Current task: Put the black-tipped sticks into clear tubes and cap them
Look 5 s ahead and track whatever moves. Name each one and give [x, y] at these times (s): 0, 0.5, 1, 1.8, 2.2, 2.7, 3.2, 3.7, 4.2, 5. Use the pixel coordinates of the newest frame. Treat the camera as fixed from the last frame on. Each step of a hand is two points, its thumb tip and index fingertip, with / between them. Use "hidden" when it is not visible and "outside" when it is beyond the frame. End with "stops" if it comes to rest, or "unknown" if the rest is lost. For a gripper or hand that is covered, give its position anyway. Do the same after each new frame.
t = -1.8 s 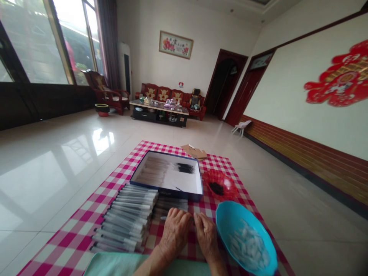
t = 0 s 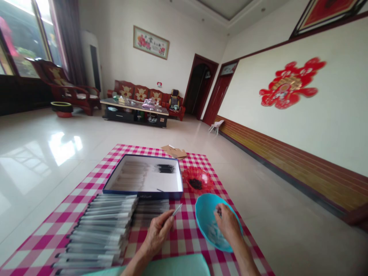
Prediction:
clear pen tube: [173, 215] [177, 216] [176, 217] [172, 219] [173, 216] [159, 216] [158, 207] hidden hidden hidden
translucent pen cap: [219, 211] [193, 204] [186, 207] [180, 209] [182, 208] [171, 213] hidden hidden hidden hidden
left hand: [173, 217]/[176, 213] [175, 221]/[179, 217] [175, 220]/[179, 217] [176, 217]/[177, 228] [174, 217]/[178, 219] [157, 218]/[160, 220] [154, 205]/[158, 204] [156, 199]/[158, 200] [135, 182]/[134, 178] unknown
right hand: [216, 211]/[214, 210] [194, 205]/[192, 200] [187, 206]/[186, 201] [184, 206]/[181, 202] [187, 205]/[183, 200] [187, 205]/[181, 200] [182, 206]/[177, 201] [175, 208]/[173, 202] stops

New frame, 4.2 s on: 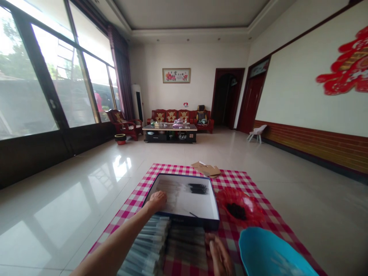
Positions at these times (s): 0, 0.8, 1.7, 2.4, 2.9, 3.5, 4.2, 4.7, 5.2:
clear pen tube: hidden hidden [184, 214] [182, 207] [180, 202] [197, 231] [208, 259] [200, 251] [195, 251]
black-tipped ink refill: hidden hidden hidden [193, 191] [190, 206] [214, 209] [234, 236] [214, 252] hidden
right hand: [213, 242]/[209, 235] [213, 242]/[208, 236] [216, 237]/[212, 230] [195, 192]/[193, 191] [192, 210]/[193, 213] [213, 213]/[217, 199] [239, 236]/[252, 217] [220, 251]/[218, 245] [235, 215]/[230, 210]

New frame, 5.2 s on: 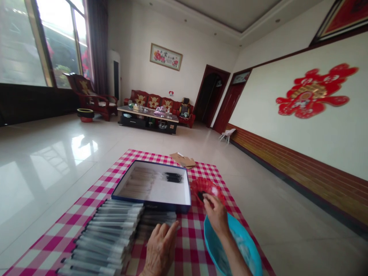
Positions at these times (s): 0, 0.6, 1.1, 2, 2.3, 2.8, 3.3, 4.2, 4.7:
clear pen tube: [167, 233] [162, 236] [164, 235] [164, 236] [164, 237] [166, 237] [165, 241] stops
small black end plug: hidden [199, 192] [191, 218] [181, 231] [181, 232] [182, 233] [180, 240] stops
left hand: [172, 233]/[178, 223] [171, 235]/[178, 223] [170, 235]/[177, 225] [173, 236]/[180, 227] [173, 238]/[180, 227] [171, 237]/[176, 232] [174, 241]/[178, 241] [174, 243]/[179, 239] [174, 243]/[180, 237]
right hand: [205, 201]/[201, 196] [201, 190]/[199, 191] [191, 222]/[191, 216] [182, 234]/[180, 228] [182, 235]/[181, 230] [182, 237]/[180, 231] [183, 233]/[180, 244] [185, 236]/[181, 237] [185, 236]/[181, 239]

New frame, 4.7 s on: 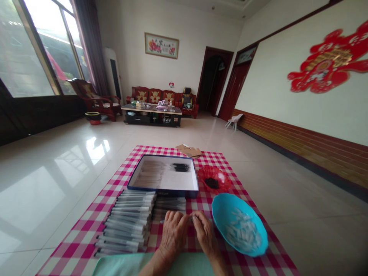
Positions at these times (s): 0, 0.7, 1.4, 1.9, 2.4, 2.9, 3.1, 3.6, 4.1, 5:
clear pen tube: [178, 221] [178, 221] [177, 205] [184, 215] [186, 219] [185, 220] [184, 219] [186, 220] stops
translucent pen cap: hidden hidden hidden hidden [235, 220] [222, 205] [204, 209] [198, 212] [198, 213] [194, 216]
left hand: [185, 222]/[191, 217] [186, 222]/[190, 221] [183, 211]/[182, 204] [181, 221]/[184, 213] [183, 224]/[187, 216] [184, 225]/[188, 216] [182, 225]/[188, 213] [184, 226]/[190, 215] [184, 227]/[190, 215] [185, 225]/[191, 219]
right hand: [194, 215]/[191, 218] [194, 214]/[191, 222] [191, 217]/[184, 227] [212, 215]/[208, 217] [236, 223]/[231, 223] [223, 208]/[219, 202] [205, 208]/[203, 204] [202, 210]/[200, 206] [202, 212]/[200, 206] [195, 215]/[192, 211]

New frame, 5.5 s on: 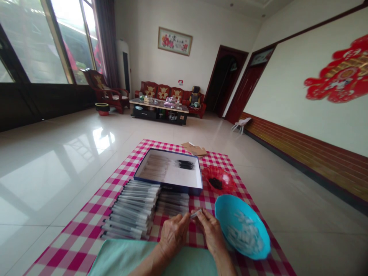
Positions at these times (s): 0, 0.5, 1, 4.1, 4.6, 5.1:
clear pen tube: hidden hidden hidden [176, 178] [185, 190] [188, 193]
left hand: [187, 221]/[191, 218] [185, 223]/[190, 217] [179, 217]/[185, 212] [181, 176]/[181, 180] [185, 194]/[183, 185] unknown
right hand: [199, 212]/[195, 210] [198, 212]/[195, 213] [209, 207]/[200, 208] unknown

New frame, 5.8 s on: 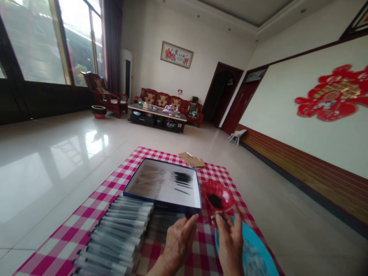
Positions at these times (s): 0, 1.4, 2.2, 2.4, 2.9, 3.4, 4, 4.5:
clear pen tube: [190, 224] [189, 225] [186, 223] [183, 226] [180, 238] [174, 241] [174, 243] [174, 244]
small black end plug: hidden hidden [215, 196] [207, 208] [201, 232] [194, 239] [193, 243] [192, 244]
left hand: [193, 227]/[197, 217] [189, 229]/[195, 217] [189, 226]/[195, 217] [191, 225]/[196, 217] [193, 236]/[200, 229] [184, 242]/[191, 234] [185, 246]/[191, 239] [184, 249]/[191, 243]
right hand: [220, 214]/[233, 205] [223, 202]/[218, 199] [216, 196]/[214, 197] [211, 207]/[208, 205] [204, 232]/[200, 227] [196, 242]/[192, 235] [197, 240]/[192, 245] [197, 242]/[192, 246]

